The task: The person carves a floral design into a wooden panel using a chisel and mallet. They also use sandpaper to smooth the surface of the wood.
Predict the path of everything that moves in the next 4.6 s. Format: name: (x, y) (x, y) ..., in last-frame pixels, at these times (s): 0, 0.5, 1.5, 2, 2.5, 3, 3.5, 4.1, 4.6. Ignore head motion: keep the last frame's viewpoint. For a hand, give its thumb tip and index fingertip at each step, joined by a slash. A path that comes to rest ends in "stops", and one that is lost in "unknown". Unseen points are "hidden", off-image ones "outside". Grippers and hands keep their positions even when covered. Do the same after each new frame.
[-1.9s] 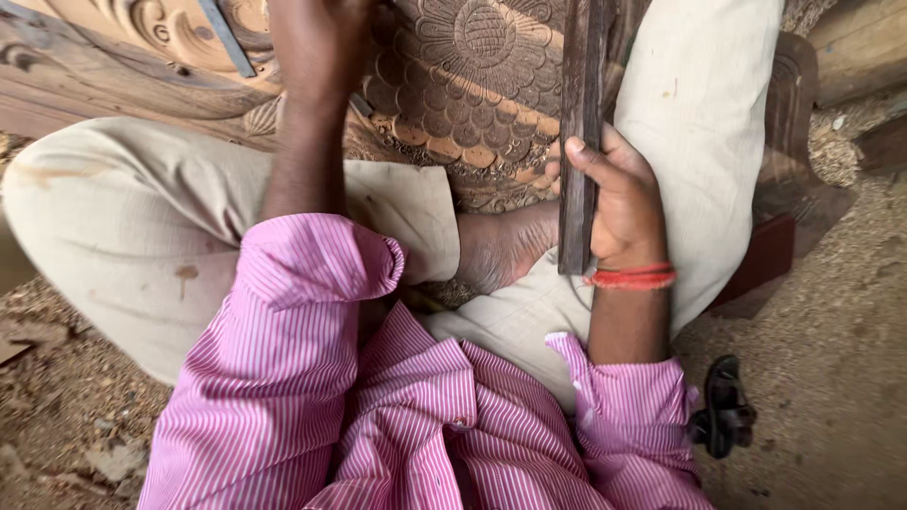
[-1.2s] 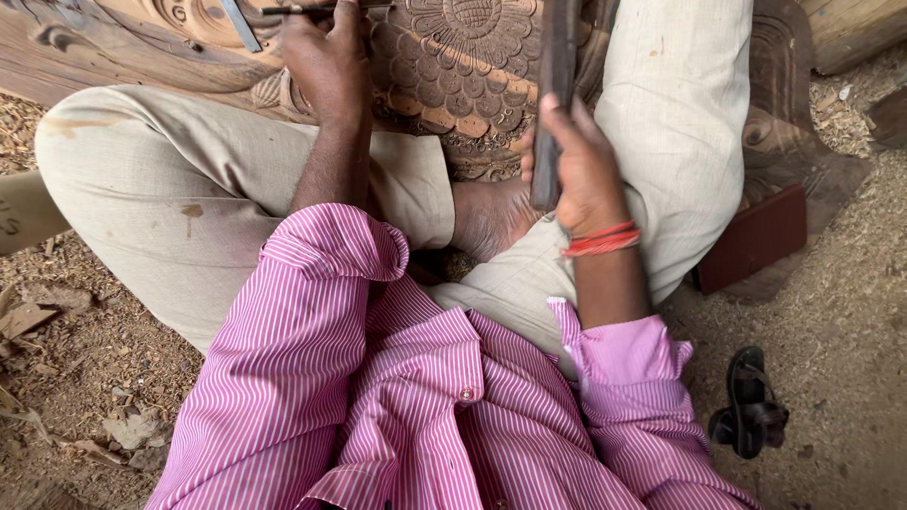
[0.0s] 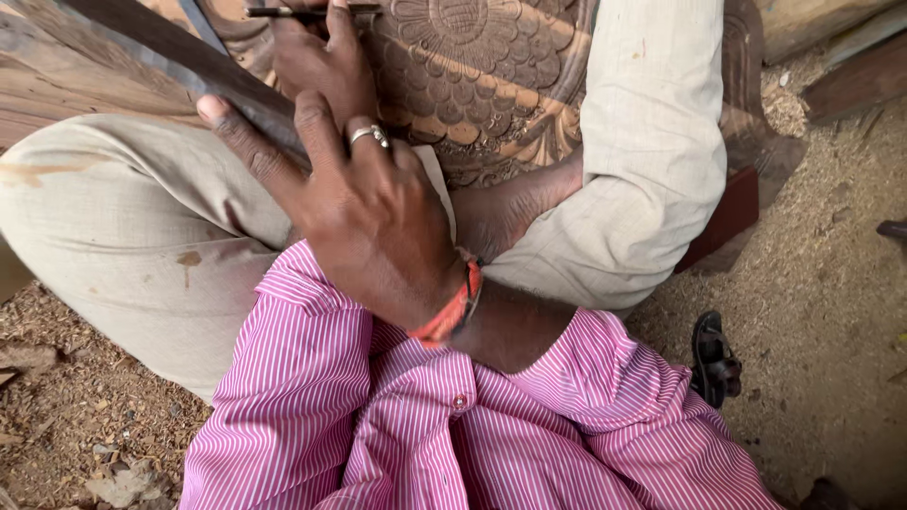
dark wooden mallet stick: (191, 68) (292, 51) (274, 46) (304, 40) (240, 54) (563, 84) (586, 58) (573, 56) (569, 56)
dark steel carving chisel: (312, 10) (330, 14) (348, 4) (343, 4) outside outside outside hidden hidden
left hand: (340, 134)/(323, 61) (366, 106)/(346, 34) (371, 103)/(349, 19) (377, 53)/(330, 14) outside outside (344, 35)/(296, 22) outside outside
right hand: (306, 135)/(233, 98) (319, 110)/(265, 41) (349, 111)/(279, 58) (355, 124)/(306, 52) (348, 127)/(290, 89) (550, 142)/(587, 81) (569, 119)/(585, 75) (559, 116)/(578, 75) (554, 116)/(577, 70)

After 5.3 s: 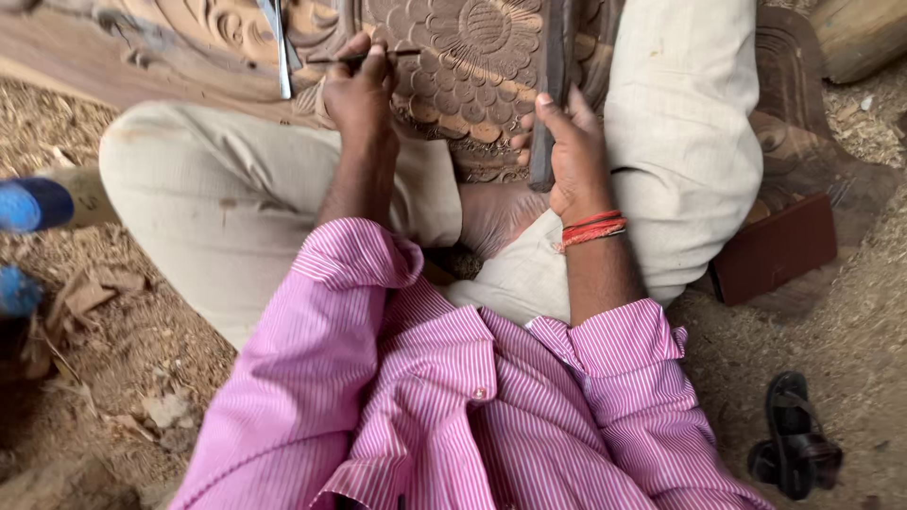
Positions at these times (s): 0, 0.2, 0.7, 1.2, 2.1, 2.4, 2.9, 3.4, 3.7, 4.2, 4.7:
dark wooden mallet stick: (554, 64) (550, 72) (254, 123) (275, 127) (330, 94) (332, 92) (322, 78) (345, 85) (338, 75) (548, 101) (550, 112)
thin steel carving chisel: (363, 57) (362, 61) (373, 59) (364, 58) (370, 57) (376, 61) (376, 45) (380, 51) (390, 54) (362, 74) (407, 70)
left hand: (373, 51)/(361, 43) (372, 50)/(365, 47) (380, 49)/(377, 40) (371, 47)/(367, 36) (376, 50)/(372, 41) (381, 52)/(377, 42) (388, 48)/(381, 40) (390, 50)/(388, 40) (401, 56)/(407, 52) (381, 62)/(379, 46) (424, 77)/(427, 66)
right hand: (538, 102)/(536, 86) (546, 104)/(539, 85) (379, 193)/(347, 159) (364, 175)/(315, 150) (384, 155)/(348, 118) (380, 154)/(338, 120) (390, 156)/(355, 119) (402, 154)/(364, 119) (410, 160)/(387, 105) (530, 146)/(544, 121) (537, 152)/(523, 149)

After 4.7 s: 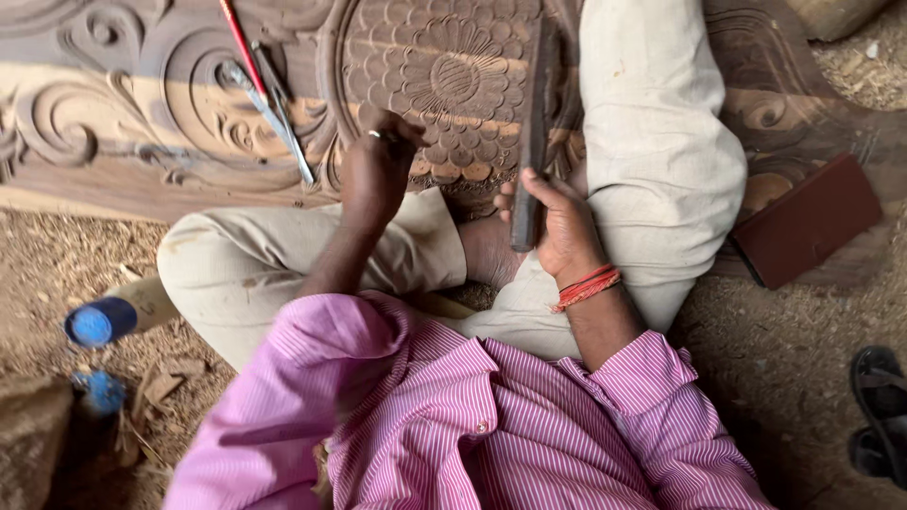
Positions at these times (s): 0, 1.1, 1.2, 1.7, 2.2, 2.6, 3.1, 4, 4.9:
dark wooden mallet stick: (534, 135) (463, 264) (475, 234) (470, 254) (475, 220) (461, 233) (594, 124) (520, 127) (435, 251)
thin steel carving chisel: (397, 139) (406, 175) (404, 178) (406, 167) (412, 167) (406, 156) (437, 270) (362, 195) (400, 162)
left hand: (414, 139)/(413, 131) (397, 191)/(410, 186) (395, 191)/(410, 184) (401, 184)/(415, 176) (394, 185)/(418, 179) (397, 171)/(419, 163) (441, 302)/(451, 273) (360, 222)/(370, 211) (385, 179)/(406, 173)
right hand: (532, 174)/(521, 174) (512, 221)/(515, 225) (519, 216)/(528, 216) (521, 220)/(526, 219) (526, 218)/(530, 211) (514, 219)/(525, 203) (546, 177)/(568, 177) (503, 170)/(523, 153) (477, 229)/(461, 212)

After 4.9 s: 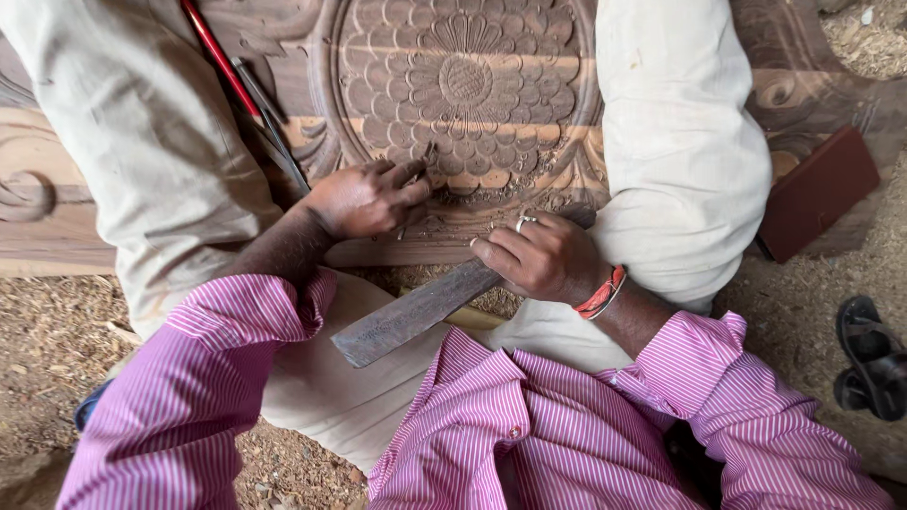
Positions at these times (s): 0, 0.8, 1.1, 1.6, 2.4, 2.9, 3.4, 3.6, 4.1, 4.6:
dark wooden mallet stick: (461, 283) (462, 279) (457, 278) (465, 246) (468, 245) (461, 279) (466, 280) (466, 281) (498, 283) (499, 253)
thin steel carving chisel: (415, 191) (416, 188) (415, 187) (419, 184) (420, 186) (437, 209) stops
left hand: (403, 210)/(423, 200) (407, 205)/(428, 198) (412, 204)/(425, 194) (411, 208)/(430, 196) (414, 205)/(432, 193) (434, 221)/(448, 213) stops
right hand: (498, 257)/(481, 244) (488, 241)/(497, 237) (484, 245)/(491, 242) (496, 250)/(497, 232) (493, 253)/(508, 228) (492, 273)/(490, 253) (493, 274)/(489, 252) (497, 269)/(492, 255) (510, 252)/(524, 247) (514, 231)/(525, 233)

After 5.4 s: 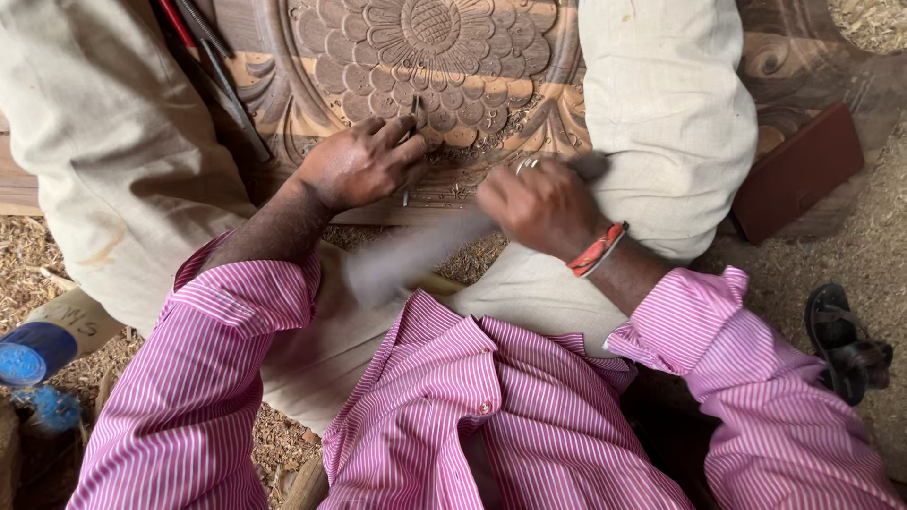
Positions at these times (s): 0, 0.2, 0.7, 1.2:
dark wooden mallet stick: (471, 227) (467, 224) (469, 196) (472, 195)

